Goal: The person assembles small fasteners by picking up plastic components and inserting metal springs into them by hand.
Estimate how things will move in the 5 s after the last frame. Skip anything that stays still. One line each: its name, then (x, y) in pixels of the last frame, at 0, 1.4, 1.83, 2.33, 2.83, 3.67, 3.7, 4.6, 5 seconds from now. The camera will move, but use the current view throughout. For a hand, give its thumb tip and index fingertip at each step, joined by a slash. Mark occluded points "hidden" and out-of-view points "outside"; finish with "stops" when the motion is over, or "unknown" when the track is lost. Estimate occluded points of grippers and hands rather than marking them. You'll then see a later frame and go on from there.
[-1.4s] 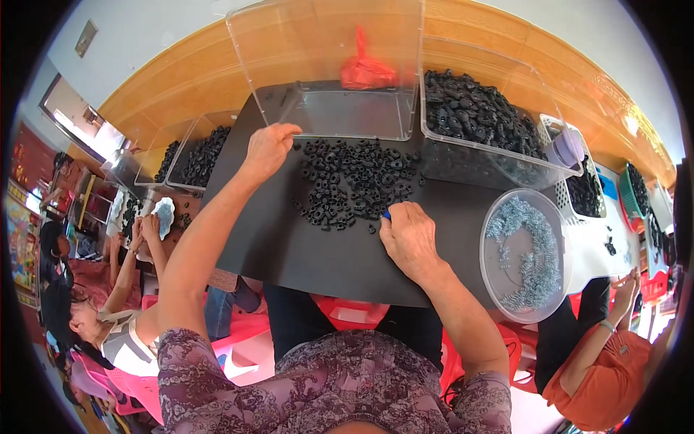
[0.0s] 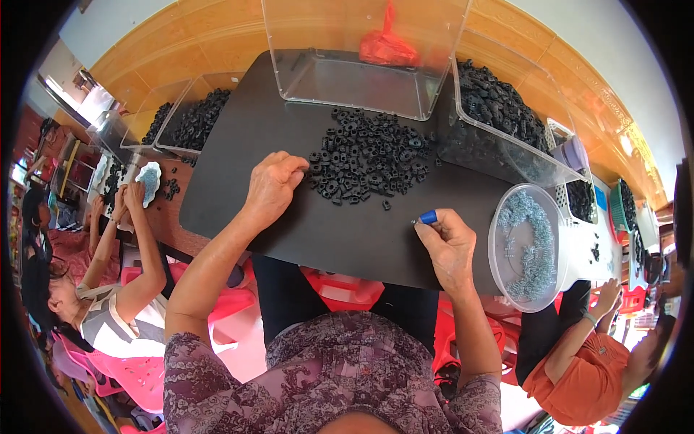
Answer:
black plastic fastener housing: hidden (359, 229) (380, 254) (379, 265) (367, 247) (380, 251) (380, 251) (382, 259) (379, 258)
small metal spring: (415, 222) (390, 238) (387, 253) (379, 250) (372, 248) hidden hidden hidden hidden
small black plastic plunger: (386, 205) (386, 205) (386, 205) (386, 205) (385, 203) (391, 252) (391, 252) (388, 257) (386, 259)
left hand: (299, 175)/(303, 162) (361, 239)/(363, 225) (382, 260)/(385, 246) (385, 273)/(383, 261) (370, 254)/(370, 246) (379, 256)/(386, 244) (379, 256)/(386, 245) (385, 264)/(389, 255) (380, 264)/(387, 256)
right hand: (421, 227)/(424, 223) (401, 243)/(405, 235) (392, 255)/(398, 244) (392, 262)/(397, 264) (388, 210)/(396, 208) (400, 255)/(400, 242) (400, 256)/(398, 242) (399, 257)/(403, 258) (395, 262)/(400, 258)

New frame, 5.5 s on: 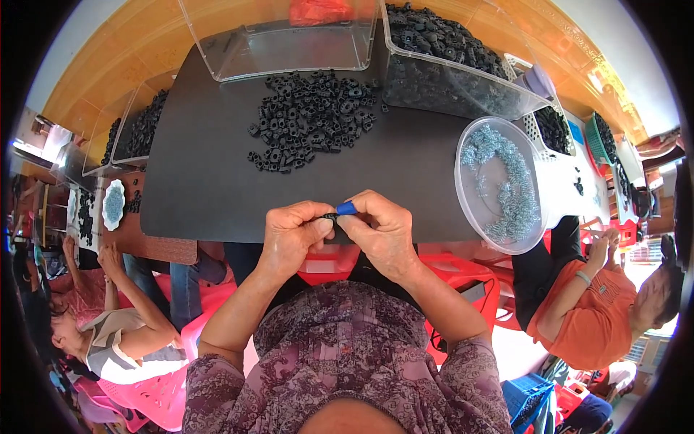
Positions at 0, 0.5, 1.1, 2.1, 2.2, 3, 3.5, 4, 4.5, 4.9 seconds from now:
black plastic fastener housing: hidden hidden hidden hidden hidden hidden (365, 206) (384, 212) (378, 226) (368, 232)
small metal spring: hidden hidden hidden hidden hidden hidden hidden (411, 214) (385, 225) (360, 221)
left hand: (329, 222)/(335, 212) (326, 218)/(332, 208) (317, 211)/(320, 195) (383, 21)/(392, 5) (349, 47)/(350, 41) (322, 116)/(315, 110) (366, 211)/(365, 200) (386, 223)/(392, 204) (379, 233)/(383, 217) (379, 241)/(378, 226)
right hand: (344, 219)/(345, 215) (345, 213)/(342, 207) (381, 195)/(375, 186) (387, 174)/(386, 166) (386, 175)/(387, 167) (472, 206)/(473, 199) (479, 200)/(484, 193) (421, 223)/(425, 222) (393, 233)/(393, 235) (381, 228)/(387, 236)

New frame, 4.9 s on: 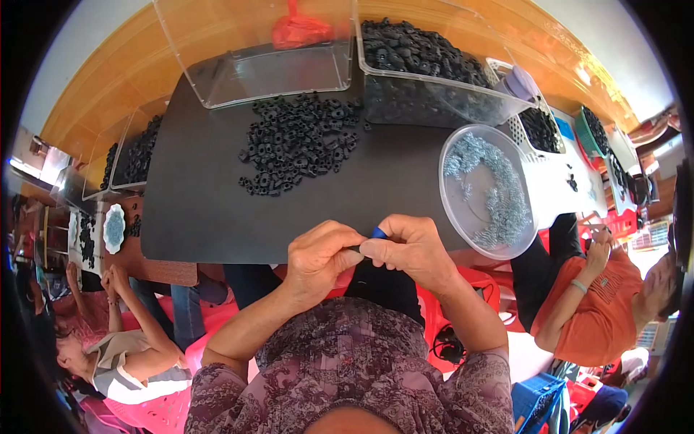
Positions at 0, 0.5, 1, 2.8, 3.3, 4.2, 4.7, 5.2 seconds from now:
black plastic fastener housing: (355, 248) (314, 235) (313, 232) (332, 239) (335, 235) hidden hidden hidden
small metal spring: (346, 238) (318, 235) (317, 231) hidden hidden hidden hidden hidden
small black plastic plunger: hidden hidden (346, 181) (341, 238) (340, 235) hidden hidden hidden
left hand: (366, 256)/(363, 242) (320, 241)/(317, 230) (318, 239)/(317, 227) (336, 244)/(340, 233) (334, 239)/(338, 229) (316, 238)/(314, 227) (326, 145)/(322, 147) (321, 121)/(325, 110)
right hand: (366, 244)/(374, 251) (345, 177)/(343, 164) (356, 185)/(352, 173) (351, 240)/(349, 229) (347, 235)/(350, 230) (374, 215)/(370, 206) (369, 206)/(371, 200) (371, 206)/(370, 200)

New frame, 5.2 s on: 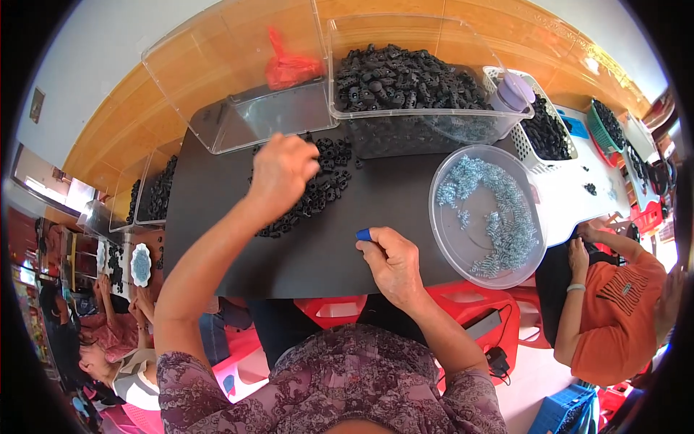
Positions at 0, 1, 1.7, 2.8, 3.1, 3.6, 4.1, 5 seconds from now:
left hand: (311, 164)/(312, 153) (360, 211)/(360, 206) (353, 279)/(353, 266) stops
right hand: (366, 243)/(365, 237) (368, 243)/(364, 236) (481, 228)/(479, 219) (473, 234)/(475, 227) (466, 233)/(463, 225) (467, 233)/(464, 228) (476, 230)/(476, 220) (369, 280)/(371, 269)

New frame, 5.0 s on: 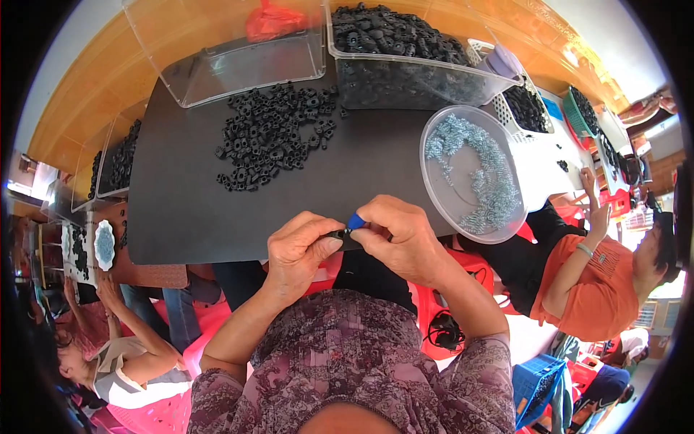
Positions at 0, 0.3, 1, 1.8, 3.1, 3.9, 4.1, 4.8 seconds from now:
black plastic fastener housing: (337, 233) (336, 236) (300, 243) (243, 233) (305, 228) (312, 231) (303, 230) (301, 222)
small metal spring: (348, 231) (343, 234) (305, 242) (245, 231) hidden hidden hidden hidden
left hand: (343, 243)/(340, 227) (342, 244)/(338, 228) (308, 250)/(303, 235) (248, 239)/(243, 227) (310, 235)/(311, 220) (315, 239)/(317, 227) (309, 234)/(311, 228) (306, 229)/(308, 219)
right hand: (360, 232)/(363, 220) (352, 240)/(358, 231) (310, 229)/(320, 231) (259, 192)/(261, 188) (322, 227)/(324, 217) (325, 231)/(330, 225) (322, 233)/(328, 226) (322, 226)/(325, 219)

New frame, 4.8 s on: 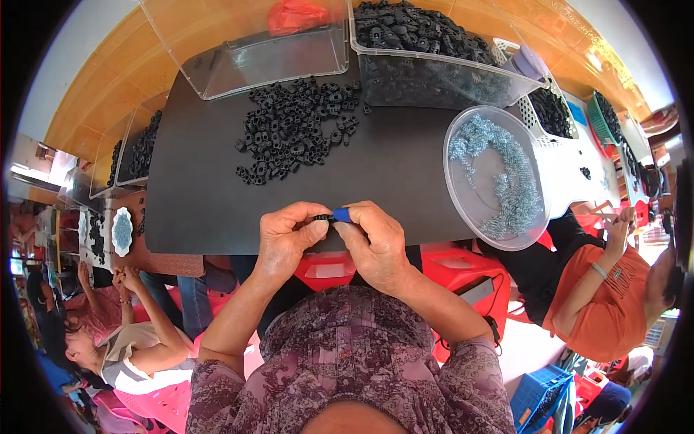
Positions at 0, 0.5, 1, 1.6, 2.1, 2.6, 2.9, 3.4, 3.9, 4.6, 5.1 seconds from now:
black plastic fastener housing: (322, 218) (318, 199) hidden hidden hidden hidden hidden hidden hidden hidden hidden
black plastic fastener housing: hidden hidden hidden hidden hidden hidden (319, 165) (331, 205) (336, 224) (347, 226) (365, 236)
left hand: (326, 225)/(329, 215) (312, 207)/(309, 196) (321, 223)/(315, 220) (369, 11)/outside (336, 141)/(330, 132) (314, 142)/(310, 134) (324, 169)/(325, 155) (336, 212)/(340, 200) (338, 228)/(335, 214) (354, 235)/(353, 219) (368, 246)/(368, 230)
right hand: (343, 223)/(346, 216) (367, 210)/(362, 200) (370, 213)/(365, 206) unknown

